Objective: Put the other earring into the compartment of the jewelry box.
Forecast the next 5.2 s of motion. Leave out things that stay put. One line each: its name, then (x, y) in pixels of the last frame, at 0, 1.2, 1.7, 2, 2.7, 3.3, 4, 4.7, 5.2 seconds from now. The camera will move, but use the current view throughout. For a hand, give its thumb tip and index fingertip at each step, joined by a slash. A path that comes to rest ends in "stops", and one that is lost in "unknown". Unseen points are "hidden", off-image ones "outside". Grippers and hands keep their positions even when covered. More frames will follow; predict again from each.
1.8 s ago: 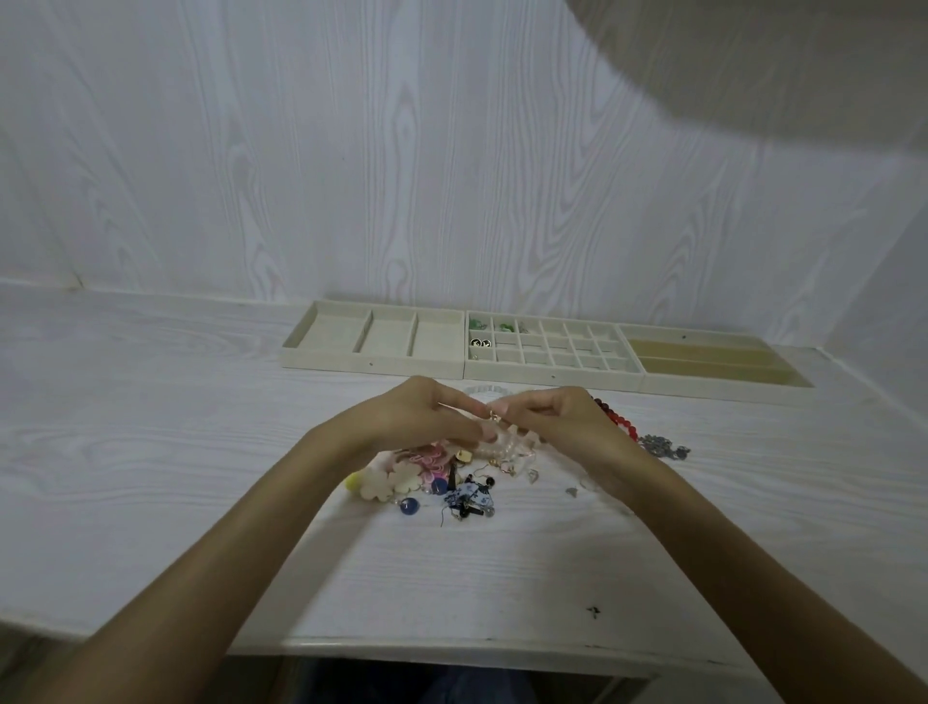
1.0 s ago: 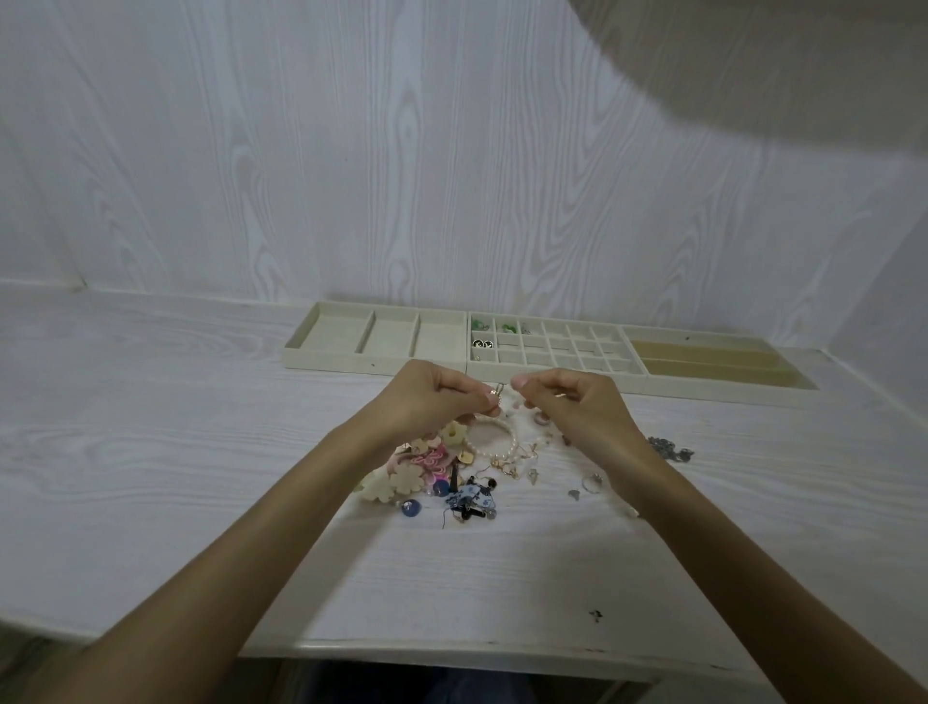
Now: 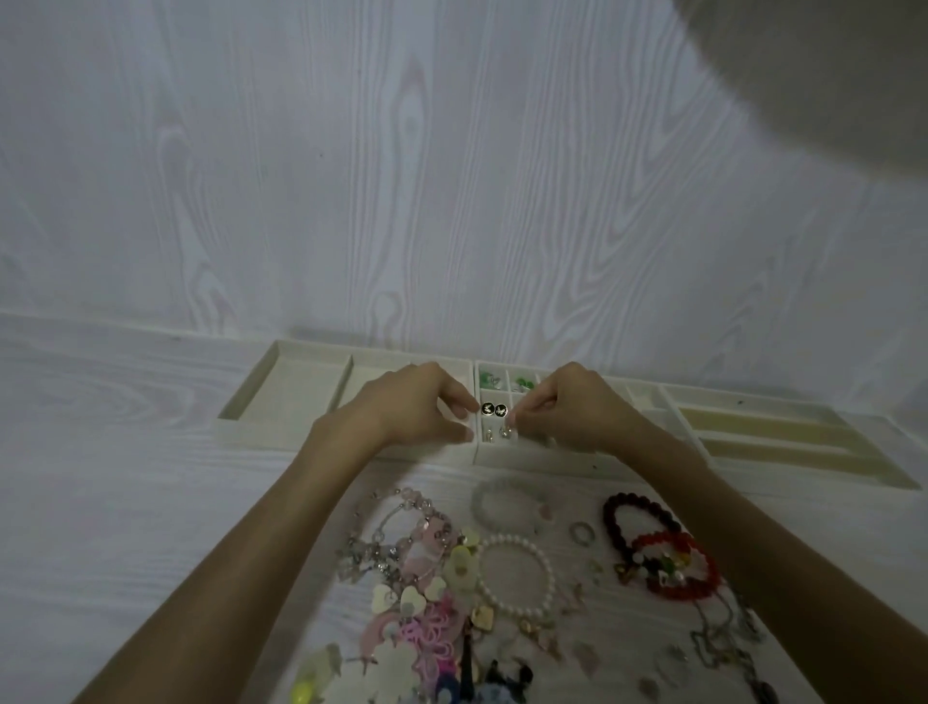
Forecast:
silver heart-shaped ear stud: (586, 658) (586, 658) (586, 658) (586, 658) (586, 658) (586, 658) (600, 607) (617, 548) (588, 491)
left hand: (477, 436)/(483, 407) (478, 427)/(492, 398) (491, 414)/(509, 426) (490, 414)/(508, 427) (474, 388)/(502, 394) (469, 530)/(501, 520) (541, 643)/(578, 621) (603, 546)/(622, 515) (608, 498)/(594, 477)
right hand: (512, 413)/(506, 418) (518, 413)/(505, 410) (537, 417)/(484, 424) (529, 418)/(484, 422) (553, 419)/(519, 431) (649, 540)/(613, 499) (582, 661)/(592, 645) (632, 552)/(623, 557) (581, 492)/(590, 485)

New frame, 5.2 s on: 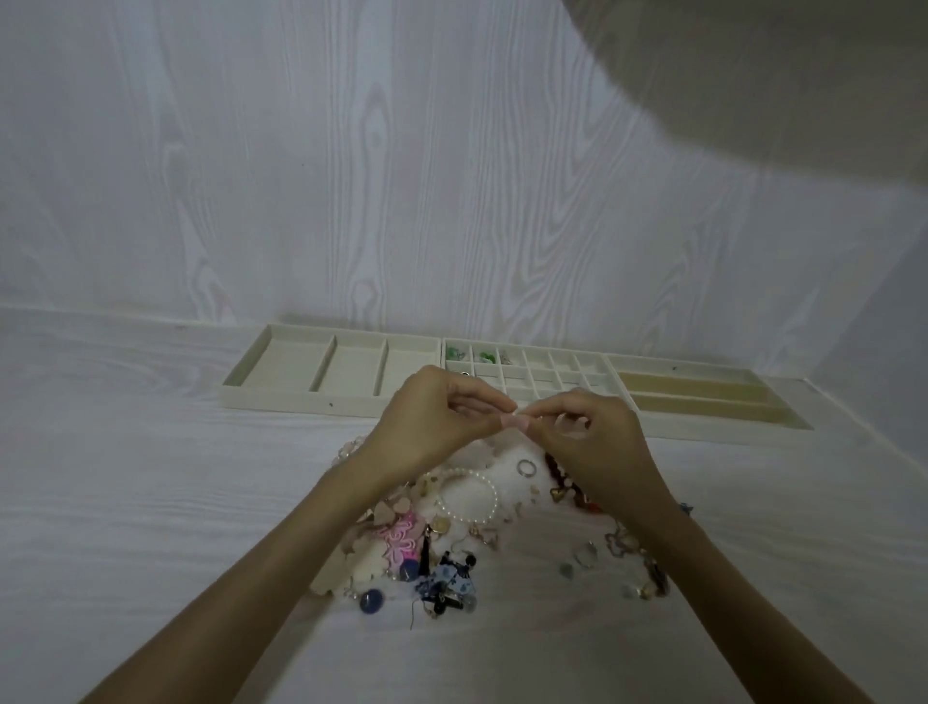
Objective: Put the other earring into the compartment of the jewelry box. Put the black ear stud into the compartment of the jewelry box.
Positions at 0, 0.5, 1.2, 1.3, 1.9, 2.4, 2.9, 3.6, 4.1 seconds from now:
silver heart-shaped ear stud: (515, 420) (484, 396) stops
black square ear stud with gold back: (439, 524) (439, 524) (439, 524) (439, 524) (439, 524) (439, 524) (437, 522) (532, 458) (531, 459)
left hand: (526, 420)/(520, 409) (440, 388)/(436, 372) (440, 388)/(440, 378) (440, 388)/(441, 378) (411, 451)/(432, 435) (440, 523)/(446, 511) (439, 515)/(432, 517) (532, 475)/(537, 484) (517, 450)/(524, 460)
right hand: (509, 420)/(516, 415) (485, 391)/(483, 394) (487, 387)/(487, 390) (485, 386)/(487, 386) (536, 461)/(530, 456) (548, 509)/(507, 512) (544, 533)/(495, 525) (556, 459)/(532, 435) (532, 465)/(534, 461)

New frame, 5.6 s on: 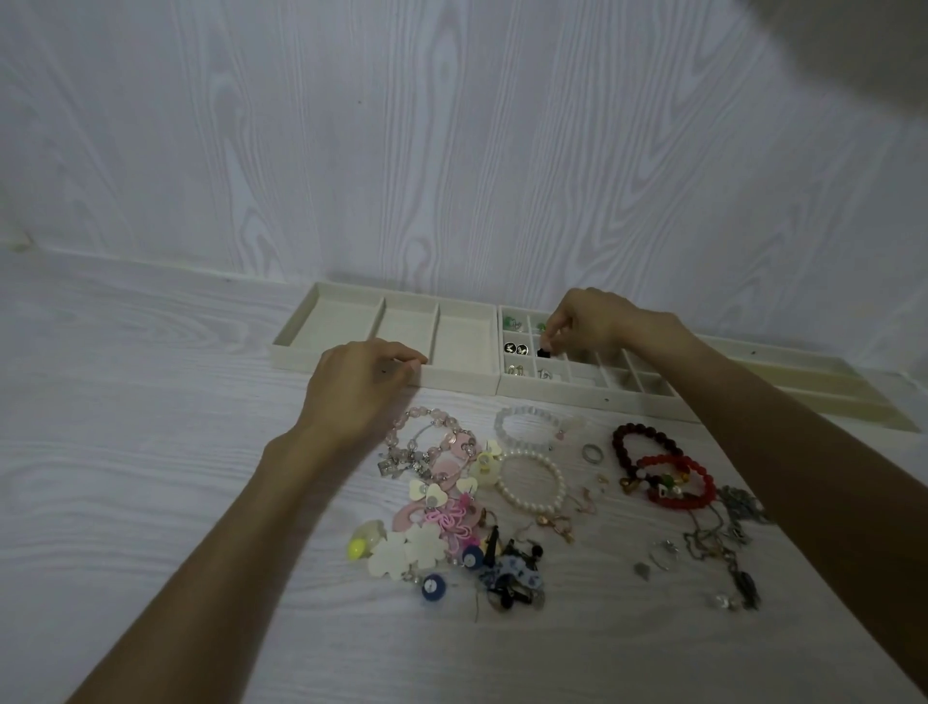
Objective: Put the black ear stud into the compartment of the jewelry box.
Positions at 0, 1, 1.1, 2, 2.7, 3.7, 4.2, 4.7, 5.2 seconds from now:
black square ear stud with gold back: hidden hidden hidden hidden (492, 553) (550, 447) (551, 387) (559, 349) (562, 338)
blue floral earring with black tassels: (506, 579) (506, 579) (506, 579) (506, 579) (547, 607) (559, 597) stops
left hand: (416, 360)/(427, 357) (414, 353)/(424, 346) (419, 346)/(429, 337) (472, 556)/(487, 529) (457, 522)/(473, 508) (547, 445)/(530, 457) (558, 384)/(562, 376) (563, 339)/(552, 318) (482, 337)/(494, 338)
right hand: (545, 343)/(540, 348) (539, 331)/(547, 335) (541, 339)/(548, 345) (502, 620)/(487, 538) (485, 554)/(484, 525) (549, 452)/(544, 457) (571, 389)/(556, 387) (561, 345)/(561, 339) (563, 329)/(566, 333)

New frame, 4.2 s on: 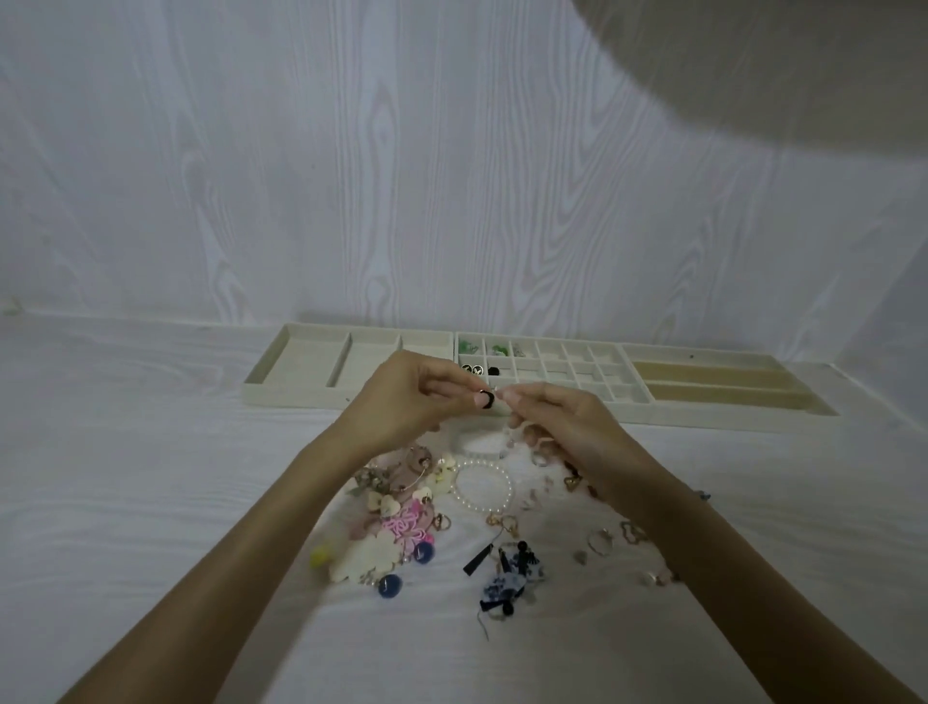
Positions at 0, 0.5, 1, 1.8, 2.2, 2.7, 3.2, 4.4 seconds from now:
black square ear stud with gold back: (487, 399) (499, 366) (510, 356) (504, 374) stops
left hand: (490, 395)/(494, 388) (501, 357)/(490, 339) (437, 362)/(449, 362) (439, 375)/(453, 372) (441, 338)/(464, 332) (496, 349)/(507, 348) (496, 348)/(485, 357) (486, 343)/(502, 354)
right hand: (503, 399)/(493, 399) (499, 363)/(499, 357) (509, 349)/(512, 352) (508, 350)/(506, 358) (524, 347)/(502, 347) (531, 351)/(497, 350) (528, 351)/(495, 360) (523, 352)/(494, 366)

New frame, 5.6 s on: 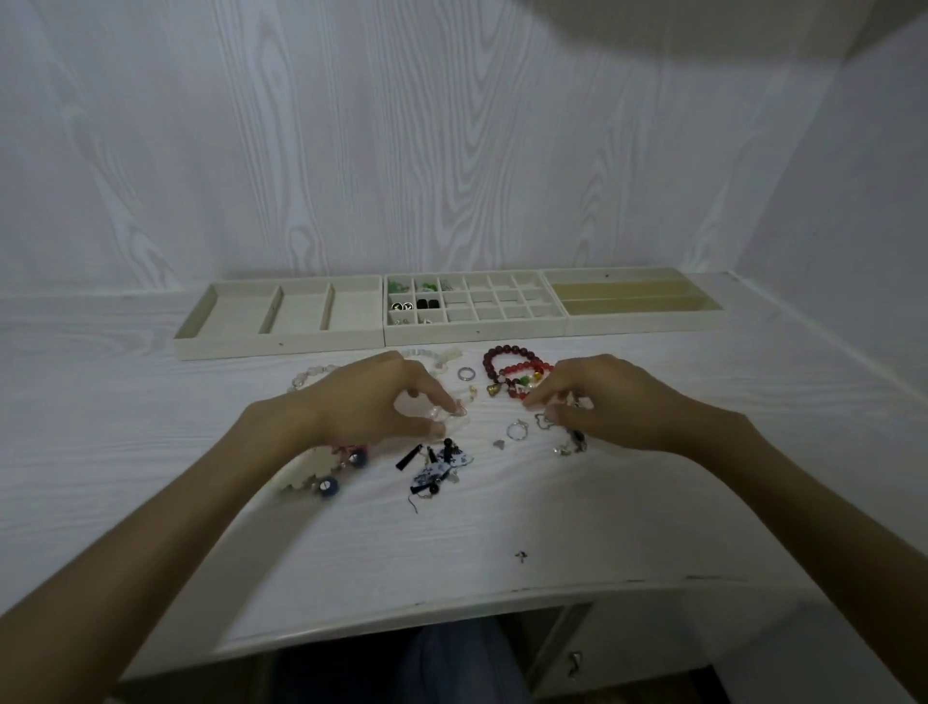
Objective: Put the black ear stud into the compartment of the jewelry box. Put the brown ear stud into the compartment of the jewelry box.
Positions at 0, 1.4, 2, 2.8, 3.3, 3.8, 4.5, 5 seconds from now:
small brownish-gray ear stud: (499, 444) (475, 350) (457, 351) (453, 300) (456, 311) (451, 319) stops
left hand: (448, 430)/(464, 412) (478, 355)/(471, 341) (461, 352)/(458, 353) (411, 315)/(422, 307) (393, 316)/(378, 299) (392, 316)/(379, 302) (392, 317)/(379, 303) (386, 303)/(382, 288)
right hand: (541, 406)/(518, 401) (471, 350)/(464, 367) (479, 346)/(452, 358) (454, 300)/(454, 302) (454, 310)/(457, 313) (452, 316)/(451, 319) (457, 312)/(458, 310) (468, 305)/(473, 304)

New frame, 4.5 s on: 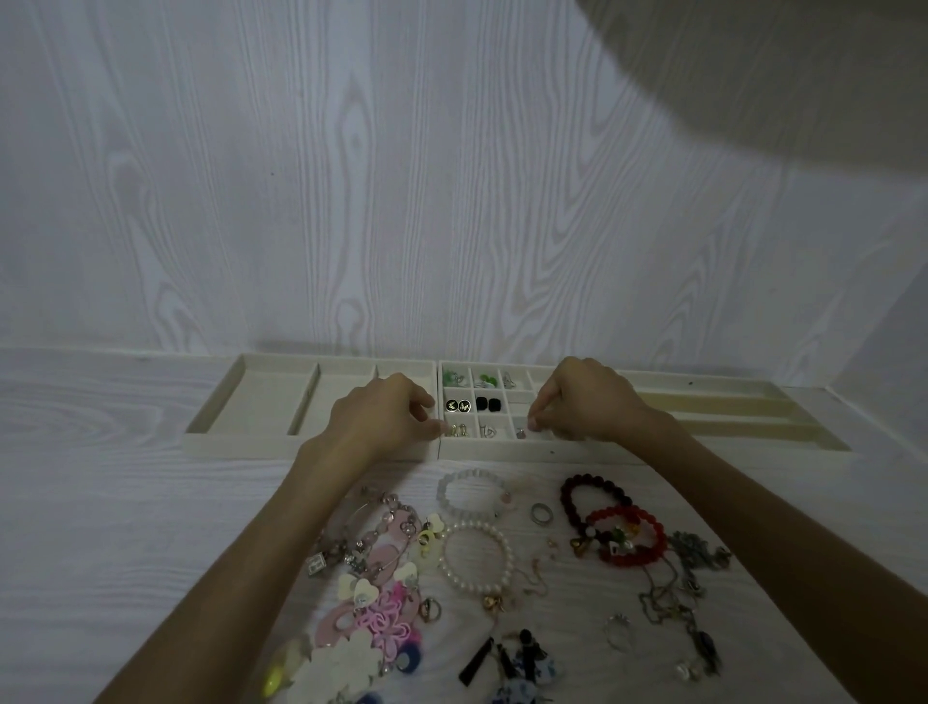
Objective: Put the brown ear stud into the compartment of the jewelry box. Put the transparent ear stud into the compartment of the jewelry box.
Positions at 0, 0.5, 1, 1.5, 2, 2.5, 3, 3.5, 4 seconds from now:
transparent ear stud: hidden hidden hidden hidden hidden hidden hidden (541, 611) (566, 478)
blue floral earring with black tassels: (534, 659) (534, 659) (534, 659) (540, 673) (591, 682) outside stops
left hand: (449, 421)/(431, 398) (449, 412)/(443, 388) (475, 575)/(499, 572) outside/(573, 633) (582, 680)/(613, 622) (428, 595)/(468, 574) (406, 591)/(442, 570) (464, 598)/(499, 577) (562, 472)/(562, 461)
right hand: (526, 421)/(526, 417) (552, 427)/(557, 425) (674, 578)/(662, 575) (801, 624)/(730, 588) (709, 599)/(644, 554) (624, 623)/(605, 591) (513, 616)/(510, 595) (542, 613)/(534, 607) (571, 482)/(562, 471)

